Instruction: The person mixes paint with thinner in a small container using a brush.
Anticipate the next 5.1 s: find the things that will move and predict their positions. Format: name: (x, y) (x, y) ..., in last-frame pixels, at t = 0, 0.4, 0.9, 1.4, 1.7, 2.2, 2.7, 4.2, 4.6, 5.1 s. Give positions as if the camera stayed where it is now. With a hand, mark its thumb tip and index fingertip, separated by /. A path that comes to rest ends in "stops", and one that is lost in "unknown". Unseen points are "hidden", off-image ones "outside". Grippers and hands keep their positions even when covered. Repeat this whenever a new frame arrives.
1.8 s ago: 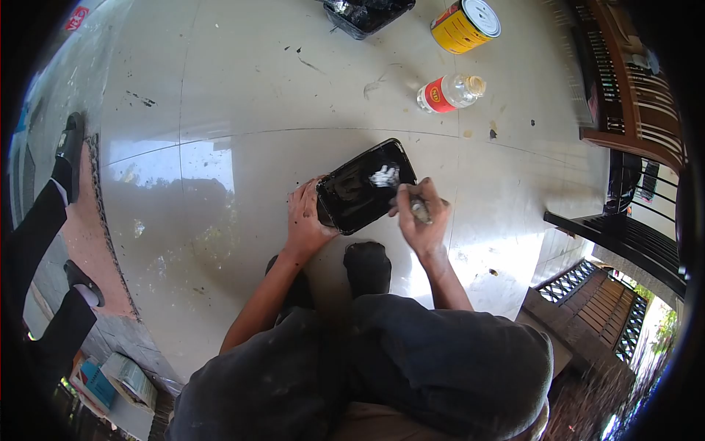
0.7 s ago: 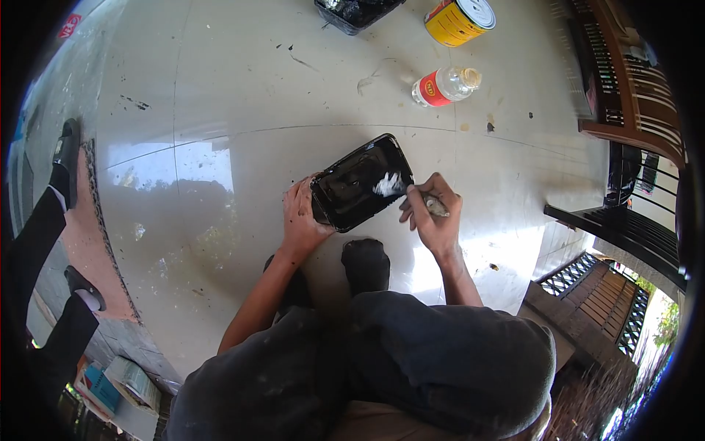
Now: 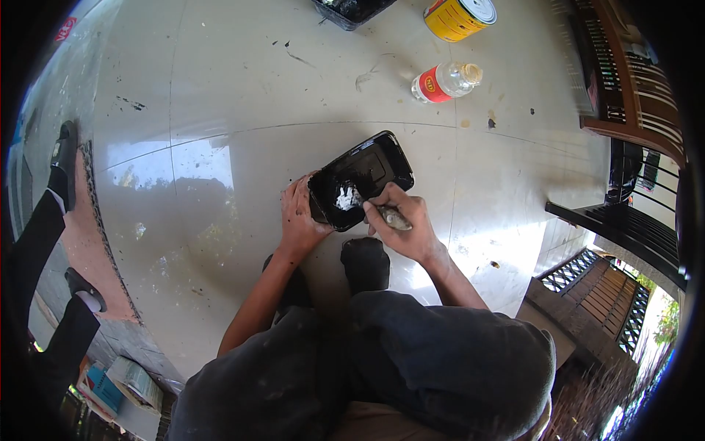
paint-stained brush: (366, 204) (413, 182) (394, 198) (400, 189) (399, 186) (360, 221) (395, 195) (376, 201) stops
right hand: (369, 206)/(381, 210) (411, 182)/(422, 188) (394, 196)/(400, 207) (400, 188)/(405, 195) (401, 185)/(409, 195) (361, 227)/(369, 228) (394, 205)/(400, 208) (379, 207)/(390, 208) stops

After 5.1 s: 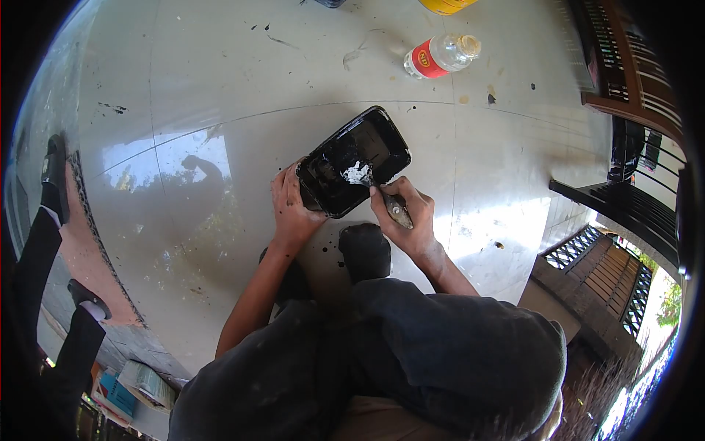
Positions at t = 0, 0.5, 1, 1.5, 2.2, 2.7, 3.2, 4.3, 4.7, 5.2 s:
paint-stained brush: (373, 186) (379, 192) (396, 167) stops
clear thinner bottle with red label: (441, 57) (441, 57) (441, 57) (441, 57) (441, 61) (428, 124) (424, 134) (409, 143) (405, 143) (432, 118)
right hand: (374, 192)/(386, 192) (387, 244)/(397, 192) (443, 178)/(428, 154) (478, 139)/(460, 140) (419, 72)/(446, 55) (418, 142)/(433, 99) (417, 152)/(429, 107) (413, 156)/(415, 113) (413, 157)/(414, 114) (415, 136)/(436, 98)

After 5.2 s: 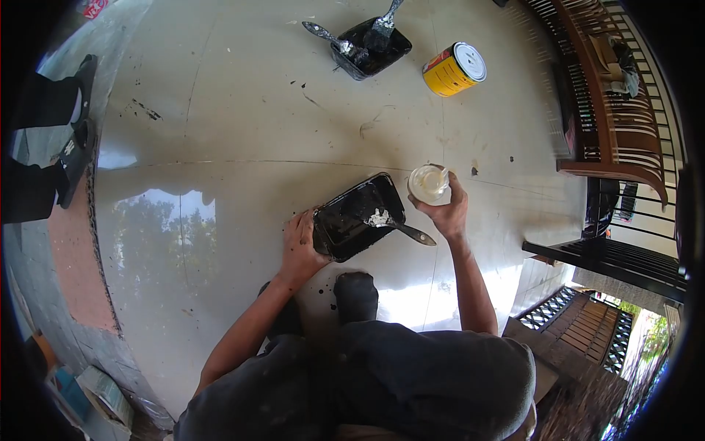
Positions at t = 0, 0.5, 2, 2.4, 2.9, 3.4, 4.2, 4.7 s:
paint-stained brush: (395, 225) (395, 225) (376, 229) (385, 238) (374, 246) (384, 238) (391, 232) (375, 246)
clear thinner bottle with red label: (430, 184) (437, 164) stops
right hand: (413, 199)/(432, 169) (418, 171)/(440, 156) (380, 235)/(382, 229) (389, 242)/(394, 240) (376, 250)/(384, 251) (390, 240)/(394, 241) (394, 236)/(402, 238) (381, 257)/(385, 254)

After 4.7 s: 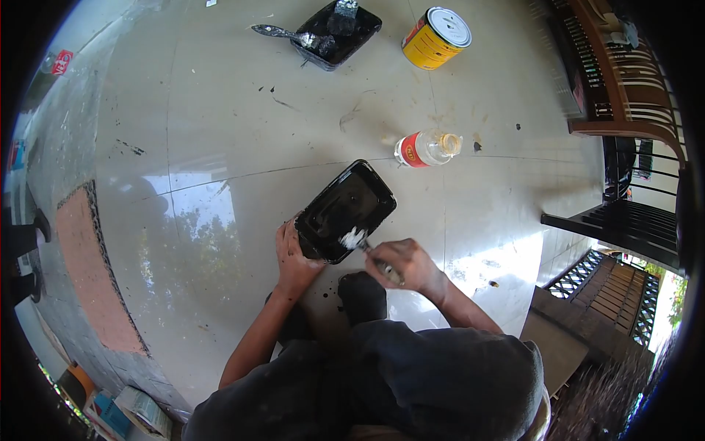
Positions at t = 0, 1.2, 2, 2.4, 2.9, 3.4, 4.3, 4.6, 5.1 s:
paint-stained brush: (367, 248) (351, 247) (366, 209) (369, 203) (362, 224) (352, 244) (350, 260) (348, 252) (365, 222)
right hand: (372, 260)/(375, 258) (354, 255)/(360, 250) (366, 214)/(373, 208) (365, 199)/(374, 198) (359, 219)/(367, 216) (350, 246)/(352, 236) (353, 271)/(359, 270) (352, 259)/(356, 258) (368, 228)/(372, 229)

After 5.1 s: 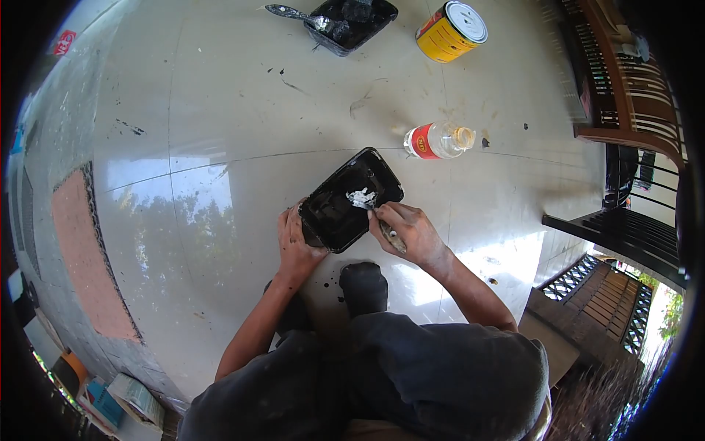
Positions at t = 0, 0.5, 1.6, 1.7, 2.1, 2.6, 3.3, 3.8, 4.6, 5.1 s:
black plastic paint tray: (350, 200) (351, 200) (350, 200) (350, 200) (350, 201) (350, 199) (329, 189) (290, 174) (296, 187) (295, 188)
paint-stained brush: (373, 212) (379, 218) (382, 220) (372, 232) (371, 233) (360, 222) (400, 209) (400, 201) (354, 191) (340, 170)
left hand: (330, 238)/(307, 202) (331, 238)/(306, 202) (331, 236)/(310, 201) (330, 235)/(308, 201) (331, 237)/(308, 202) (331, 238)/(307, 204) (319, 230)/(287, 199) (283, 226)/(238, 180) (288, 236)/(247, 187) (285, 239)/(249, 189)
right hand: (376, 218)/(381, 219) (376, 223)/(383, 218) (381, 225)/(389, 228) (370, 237)/(377, 239) (371, 238)/(376, 235) (358, 229)/(365, 225) (410, 210)/(421, 223) (412, 200)/(422, 214) (354, 202)/(362, 192) (336, 170)/(351, 170)

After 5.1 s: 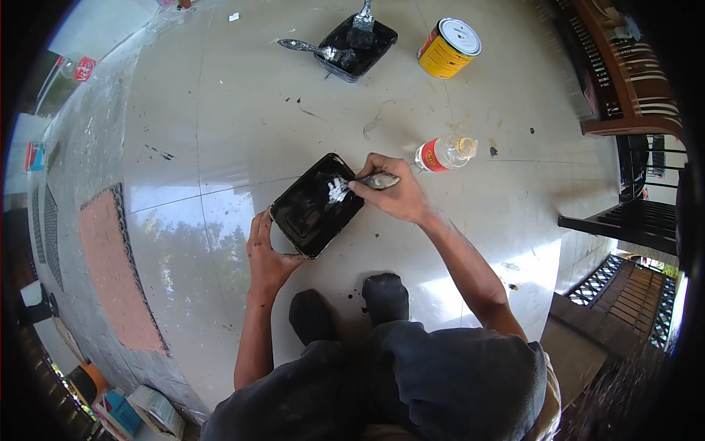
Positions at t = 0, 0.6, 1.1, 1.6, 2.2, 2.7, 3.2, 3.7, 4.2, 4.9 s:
black plastic paint tray: (317, 205) (318, 208) (315, 210) (317, 213) (315, 216) (306, 222) (297, 229) stops
paint-stained brush: (356, 185) (351, 197) (323, 195) (352, 190) (356, 191) (327, 200) (330, 205) (332, 205) (329, 211) (314, 234)
left hand: (309, 252)/(275, 206) (310, 249)/(280, 210) (309, 250)/(281, 212) (308, 257)/(275, 212) (304, 259)/(272, 213) (298, 265)/(267, 220) (290, 277)/(250, 230) stops
right hand: (352, 186)/(366, 185) (353, 200)/(361, 193) (319, 197)/(330, 193) (347, 191)/(360, 189) (350, 190)/(363, 183) (323, 197)/(335, 194) (327, 197)/(347, 199) (330, 196)/(349, 198) (328, 206)/(345, 205) (309, 226)/(322, 228)

